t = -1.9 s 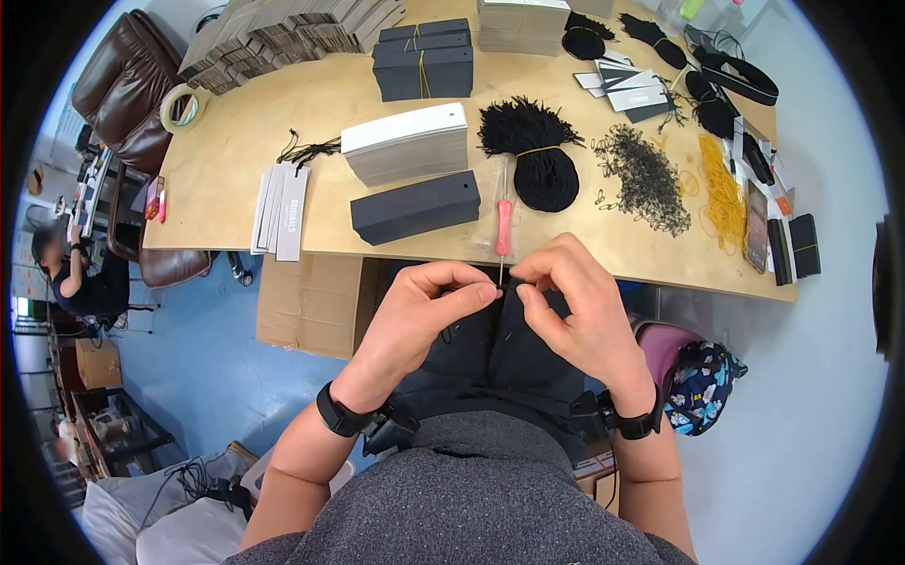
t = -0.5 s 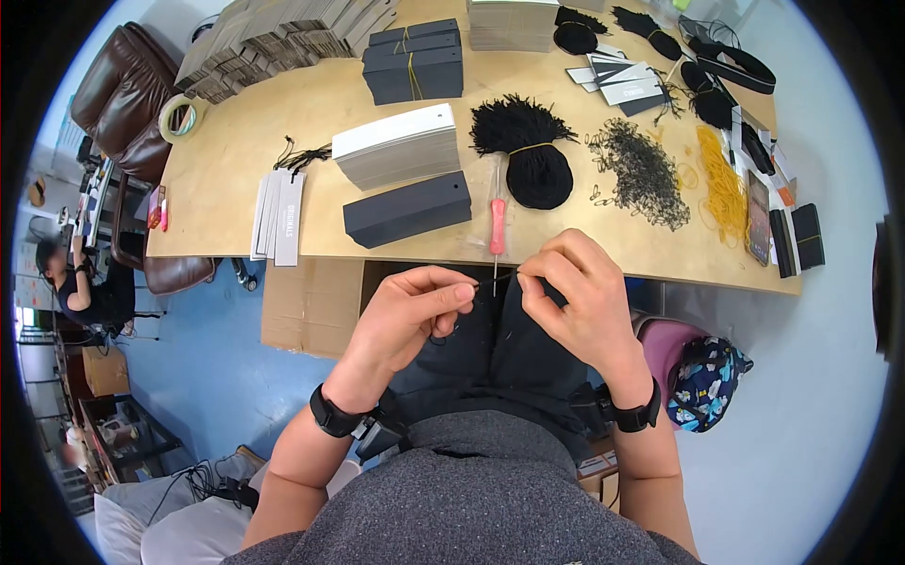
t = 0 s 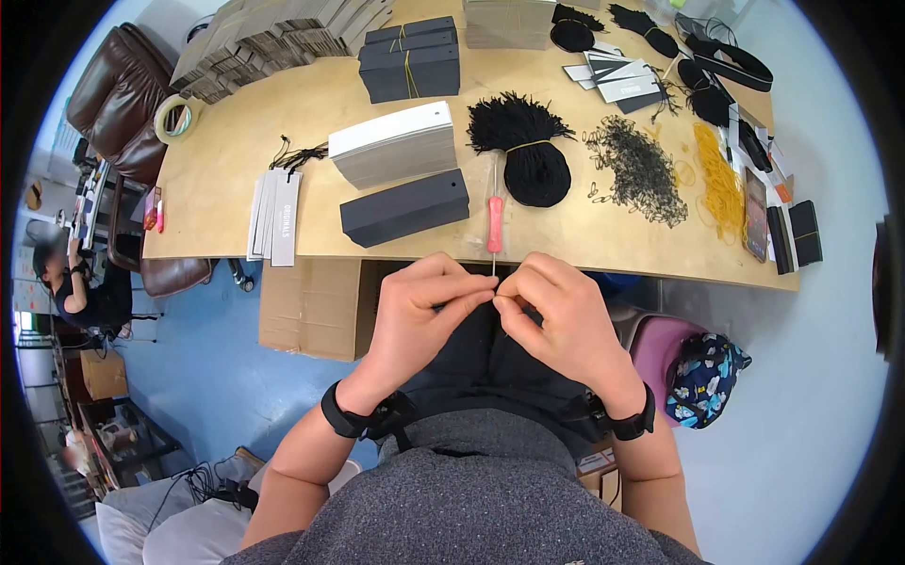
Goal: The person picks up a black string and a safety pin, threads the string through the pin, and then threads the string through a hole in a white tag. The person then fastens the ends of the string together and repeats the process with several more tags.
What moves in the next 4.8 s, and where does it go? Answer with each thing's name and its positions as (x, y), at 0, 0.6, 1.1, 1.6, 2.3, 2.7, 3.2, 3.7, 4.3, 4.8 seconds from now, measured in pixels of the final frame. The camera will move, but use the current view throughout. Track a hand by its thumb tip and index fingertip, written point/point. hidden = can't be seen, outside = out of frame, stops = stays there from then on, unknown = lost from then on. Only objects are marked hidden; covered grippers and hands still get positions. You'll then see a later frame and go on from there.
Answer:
black string: (495, 291) (492, 287) (482, 303) (484, 316) (481, 302) (482, 295) (489, 293) (522, 292) (506, 292) (518, 310)
left hand: (483, 297)/(490, 279) (476, 294)/(481, 288) (474, 305)/(480, 302) (475, 316)/(478, 312) (469, 307)/(468, 303) (472, 298)/(475, 292) (472, 300)/(486, 287) (462, 301)/(471, 294) (478, 267)/(488, 239) (404, 135)/(394, 107)
right hand: (504, 303)/(516, 300) (513, 295)/(513, 276) (499, 311)/(491, 298) (495, 313)/(493, 302) (496, 306)/(500, 298) (494, 305)/(497, 294) (504, 296)/(506, 285) (554, 296)/(558, 288) (515, 299)/(512, 297) (528, 318)/(531, 316)

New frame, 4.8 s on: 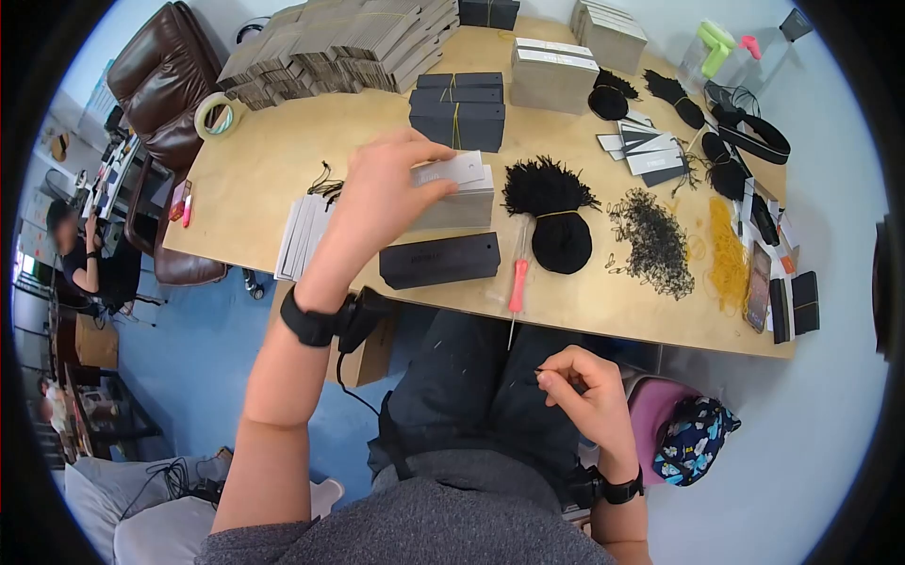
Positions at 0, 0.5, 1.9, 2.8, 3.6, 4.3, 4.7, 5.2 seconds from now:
white paper tag: (441, 172) (454, 248) (487, 350) (494, 338) (475, 375) (471, 366) (472, 364) (483, 384)
black string: (532, 367) (533, 372) (519, 374) (525, 357) (500, 379) (500, 374) (495, 375) (524, 383)
left hand: (451, 194)/(445, 165) (457, 258)/(457, 233) (490, 361)/(502, 336) (499, 349)/(505, 337) (480, 383)/(496, 368) (477, 375)/(488, 363) (477, 375)/(489, 360) (471, 382)/(497, 367)
right hand: (540, 376)/(542, 374) (543, 382)/(543, 381) (528, 383)/(528, 381) (532, 357)/(533, 361) (522, 368)/(520, 341) (518, 371)/(522, 393) (489, 392)/(492, 374) (553, 379)/(556, 383)

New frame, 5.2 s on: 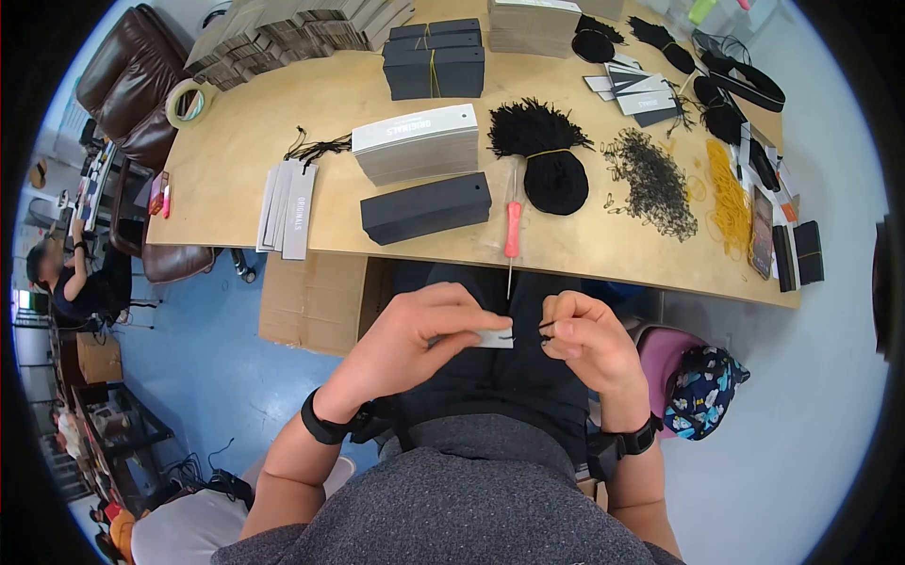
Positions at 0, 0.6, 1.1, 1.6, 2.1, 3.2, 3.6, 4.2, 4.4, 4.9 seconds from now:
white paper tag: (484, 338) (457, 347) (274, 156) (278, 186) (283, 199) stops
black string: (529, 332) (523, 334) (280, 101) (295, 142) (294, 142) hidden hidden hidden hidden hidden
black string: hidden hidden hidden hidden (554, 216) (532, 281) (528, 284) (521, 269) stops
small safety pin: hidden hidden hidden hidden hidden hidden hidden (610, 208) (608, 208) (543, 259)
left hand: (470, 336)/(497, 317) (446, 355)/(479, 331) (269, 154)/(266, 110) (275, 191)/(270, 162) (508, 286)/(525, 276) (523, 299)/(534, 303) (524, 306)/(535, 307) (507, 273)/(508, 275) (510, 269)/(511, 272) unknown
right hand: (560, 326)/(563, 331) (572, 309)/(590, 323) (564, 307)/(532, 307) (569, 230)/(573, 220) (560, 236)/(566, 230) (553, 279)/(555, 274) (550, 272)/(544, 269) (622, 217)/(626, 210) (617, 221)/(619, 216) (557, 255)/(548, 279)

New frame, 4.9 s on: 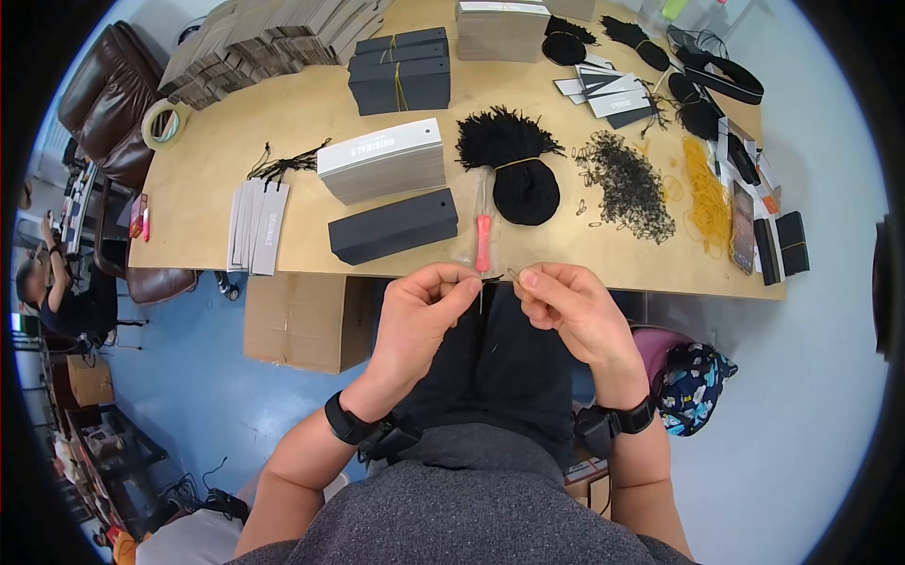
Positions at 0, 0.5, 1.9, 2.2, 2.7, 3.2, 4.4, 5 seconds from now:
black string: (492, 280) (491, 279) (484, 291) (487, 293) (488, 312) (489, 308) (479, 304) (482, 304)
small safety pin: (512, 274) (498, 279) (481, 291) (475, 299) hidden hidden hidden hidden
right hand: (525, 270)/(519, 293) (511, 273)/(501, 300) (511, 299)/(509, 282) (514, 293)/(517, 282) (493, 322)/(503, 315) (506, 309)/(505, 293) (491, 311)/(492, 298) (492, 312)/(498, 306)

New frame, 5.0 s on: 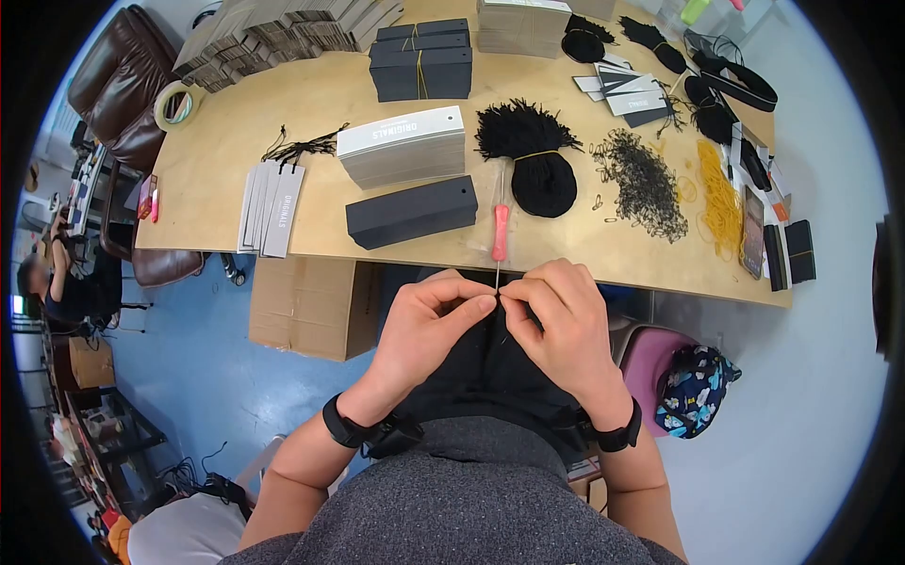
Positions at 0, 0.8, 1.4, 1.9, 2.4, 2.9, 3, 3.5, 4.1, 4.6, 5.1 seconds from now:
white paper tag: (400, 127) (400, 127) (400, 127) (419, 126) (429, 194) (428, 189) (426, 184) (472, 306) (477, 294) (480, 293) (481, 301)
black string: (499, 292) (540, 298) (514, 287) (518, 304) (517, 310) (516, 316) (517, 317) (530, 314) (510, 307) (511, 319) (504, 315)
left hand: (487, 302)/(492, 292) (458, 299)/(469, 280) (451, 194)/(457, 158) (417, 147)/(411, 115) (432, 208)/(430, 181) (429, 203)/(425, 175) (429, 203)/(425, 168) (474, 318)/(481, 290) (486, 311)/(490, 291) (486, 300)/(489, 287) (484, 303)/(488, 291)
right hand: (509, 300)/(516, 294) (582, 287)/(588, 282) (527, 286)/(527, 286) (532, 312)/(535, 309) unknown

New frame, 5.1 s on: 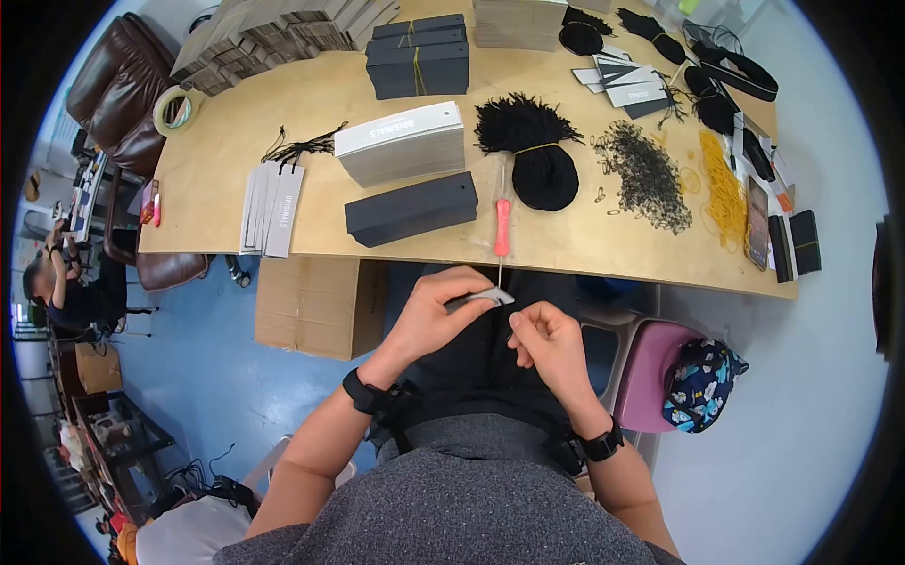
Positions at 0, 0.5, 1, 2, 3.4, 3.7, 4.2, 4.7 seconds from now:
white paper tag: (484, 297) (468, 325) (462, 315) (464, 352) (284, 208) stops
black string: (506, 311) (499, 328) (506, 325) (519, 345) (301, 153) stops
black string: hidden hidden hidden hidden (551, 207) (540, 237) (528, 252) (515, 274)
left hand: (487, 299)/(491, 287) (476, 333)/(490, 319) (473, 325)/(481, 314) (455, 357)/(494, 325) (494, 290)/(514, 273) (521, 230)/(546, 246) (520, 251)/(535, 258) (513, 288)/(525, 287)
right hand: (513, 317)/(512, 326) (529, 303)/(520, 284) (520, 318)/(523, 351) (582, 308)/(584, 321) (556, 218)/(561, 212) (543, 266)/(551, 265) (494, 359)/(499, 351) (553, 281)/(555, 273)

